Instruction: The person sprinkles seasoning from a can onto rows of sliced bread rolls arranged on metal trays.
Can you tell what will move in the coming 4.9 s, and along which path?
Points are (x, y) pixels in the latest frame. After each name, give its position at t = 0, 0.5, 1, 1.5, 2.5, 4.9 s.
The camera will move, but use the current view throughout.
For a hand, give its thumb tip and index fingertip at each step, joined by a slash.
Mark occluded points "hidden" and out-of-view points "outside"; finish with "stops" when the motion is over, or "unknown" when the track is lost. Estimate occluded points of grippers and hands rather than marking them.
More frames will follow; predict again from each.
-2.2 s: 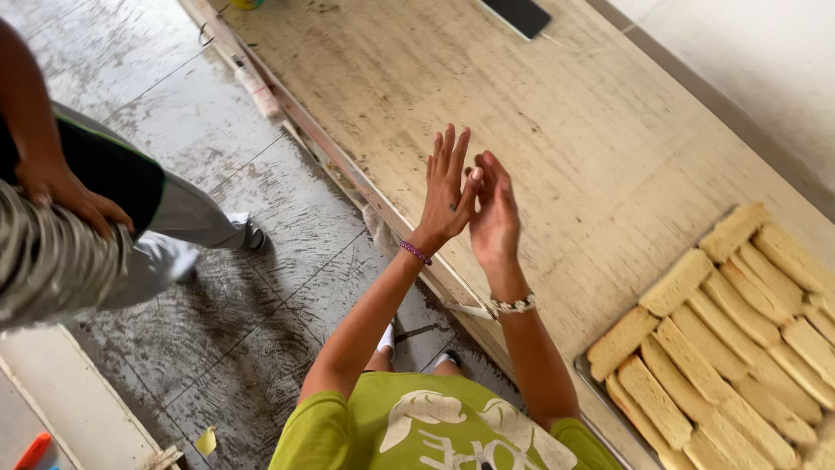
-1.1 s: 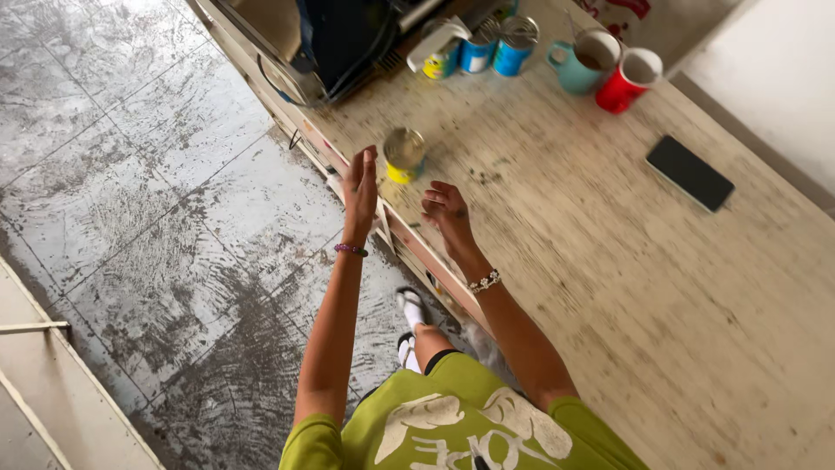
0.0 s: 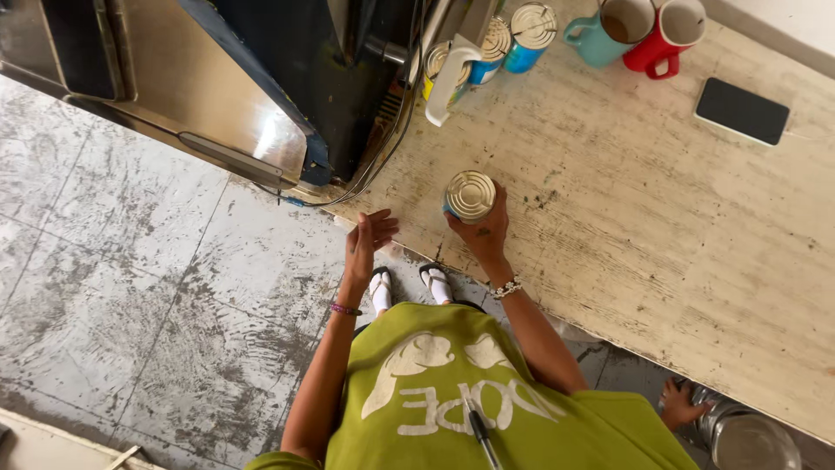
left hand: (363, 217)/(390, 213) (375, 208)/(399, 207) (391, 204)/(406, 202) (396, 212)/(401, 205) (397, 233)/(402, 225) unknown

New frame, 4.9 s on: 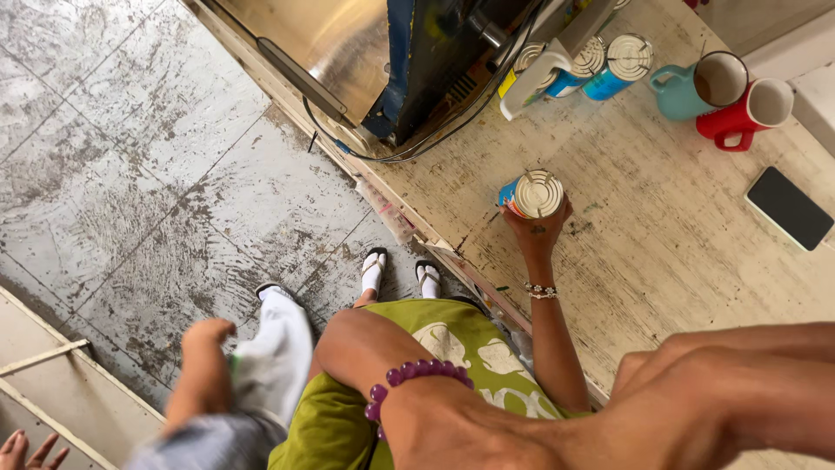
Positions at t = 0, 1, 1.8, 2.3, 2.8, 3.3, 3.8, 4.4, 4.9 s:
blue and yellow tin can: (532, 195) (534, 190) (539, 194) (539, 195) (528, 224) (553, 224) (541, 210) (561, 230) (576, 279)
right hand: (500, 208)/(547, 181) (503, 207)/(543, 183) (508, 207)/(550, 184) (502, 210)/(556, 182) (508, 215)/(558, 192) (519, 229)/(564, 211) (544, 251)/(578, 232) (532, 270)/(579, 247) (548, 273)/(605, 280)

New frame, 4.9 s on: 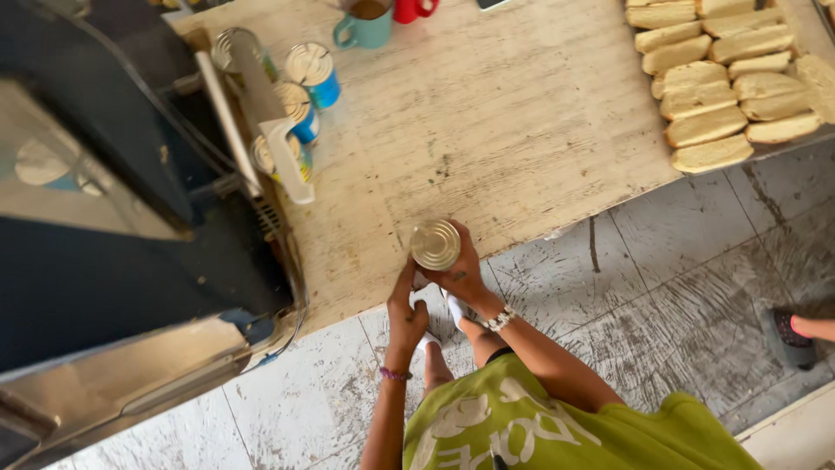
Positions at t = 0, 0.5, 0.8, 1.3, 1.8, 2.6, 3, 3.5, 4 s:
blue and yellow tin can: (434, 245) (643, 284) (762, 266) outside outside outside outside outside outside
left hand: (416, 305)/(413, 256) (587, 284)/(607, 266) (713, 258)/(712, 236) (818, 246)/(827, 240) outside outside outside outside outside
right hand: (420, 268)/(445, 220) (606, 298)/(655, 272) (720, 282)/(774, 251) outside outside outside outside outside outside

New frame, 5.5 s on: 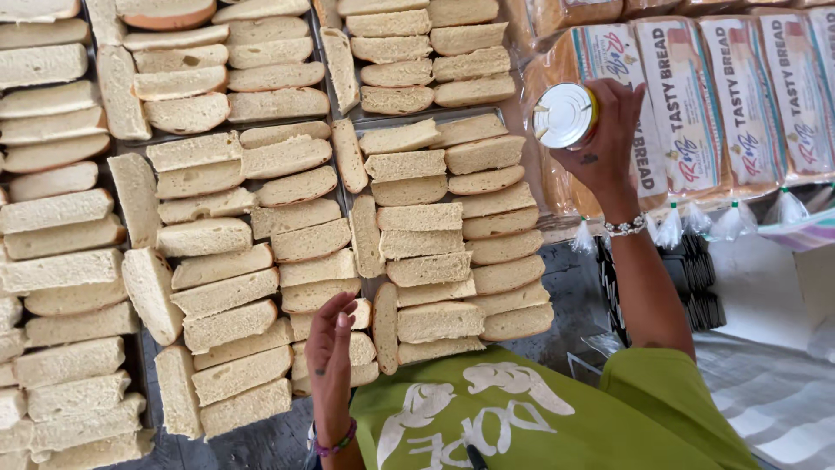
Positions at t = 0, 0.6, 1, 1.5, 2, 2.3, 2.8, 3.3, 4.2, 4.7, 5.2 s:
blue and yellow tin can: (568, 116) (563, 112) (513, 113) (567, 99) (509, 124) (506, 136) (571, 147) (519, 166) (523, 207) (557, 221) (543, 234)
left hand: (344, 316)/(346, 296) (340, 313)/(339, 295) (338, 311)/(338, 292) (338, 311)/(337, 292) (335, 302)/(333, 281) (328, 307)/(327, 286) (335, 297)/(333, 276) (321, 292)/(321, 273) (334, 289)/(331, 265) stops
right hand: (544, 139)/(587, 89) (566, 134)/(573, 90) (511, 136)/(518, 83) (565, 118)/(577, 76) (512, 150)/(516, 90) (506, 161)/(514, 101) (570, 167)/(581, 120) (516, 191)/(529, 135) (521, 231)/(537, 178) (558, 243)/(572, 191) (544, 259)/(557, 209)

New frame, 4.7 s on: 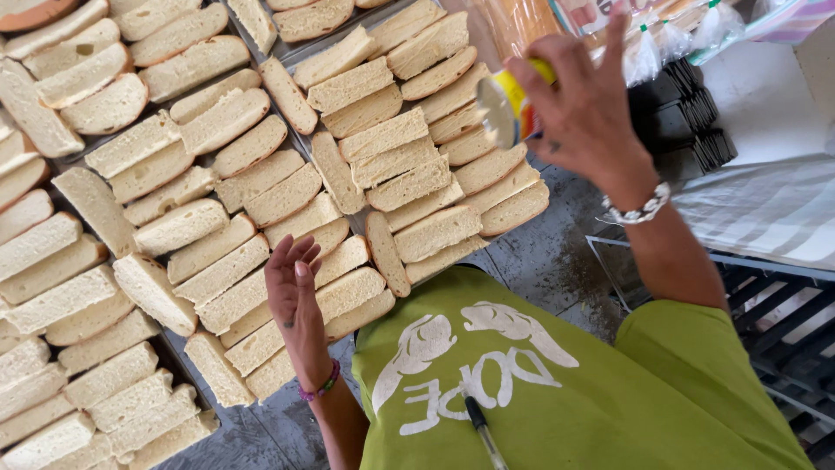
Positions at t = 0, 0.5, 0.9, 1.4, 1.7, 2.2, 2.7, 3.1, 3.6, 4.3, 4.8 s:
blue and yellow tin can: (513, 104) (502, 126) (515, 143) (513, 164) (561, 155) (478, 219) (553, 162) (456, 215) (415, 142) outside outside
left hand: (301, 263)/(288, 239) (301, 266)/(288, 241) (304, 261)/(293, 235) (305, 261)/(294, 235) (307, 260)/(296, 236) (309, 262)/(298, 237) (297, 263)/(284, 238) (285, 257)/(272, 232) (274, 254)/(260, 233) (300, 241)/(279, 232) (295, 244)/(272, 234)
right hand: (525, 130)/(514, 62) (516, 153)/(505, 91) (523, 169)/(513, 106) (519, 191)/(508, 127) (564, 182)/(564, 129) (493, 232)/(471, 189) (563, 187)/(557, 137) (464, 219)/(443, 189) (435, 137)/(394, 119) outside outside

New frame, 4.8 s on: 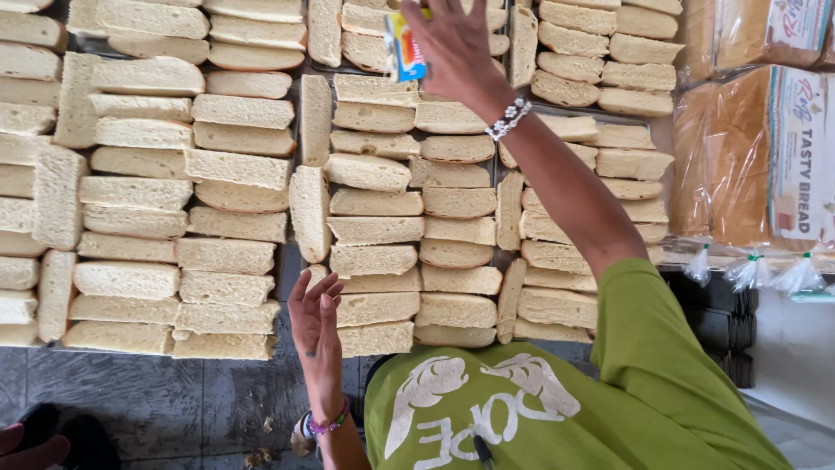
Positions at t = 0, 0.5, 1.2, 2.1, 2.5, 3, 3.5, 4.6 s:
blue and yellow tin can: (408, 46) (480, 63) (400, 77) (430, 88) (490, 99) (466, 113) (511, 136) (561, 186)
left hand: (325, 296)/(308, 271) (326, 298)/(309, 273) (314, 285)/(299, 258) (264, 265)/(250, 237) (267, 263)/(255, 236) (274, 251)/(263, 223) (275, 249)/(265, 222) (286, 247)/(277, 217)
right hand: (430, 72)/(409, 4) (498, 97)/(482, 28) (427, 106)/(404, 40) (453, 121)/(435, 47) (501, 134)/(498, 59) (484, 140)/(473, 72) (521, 167)/(519, 102) (565, 216)/(571, 161)

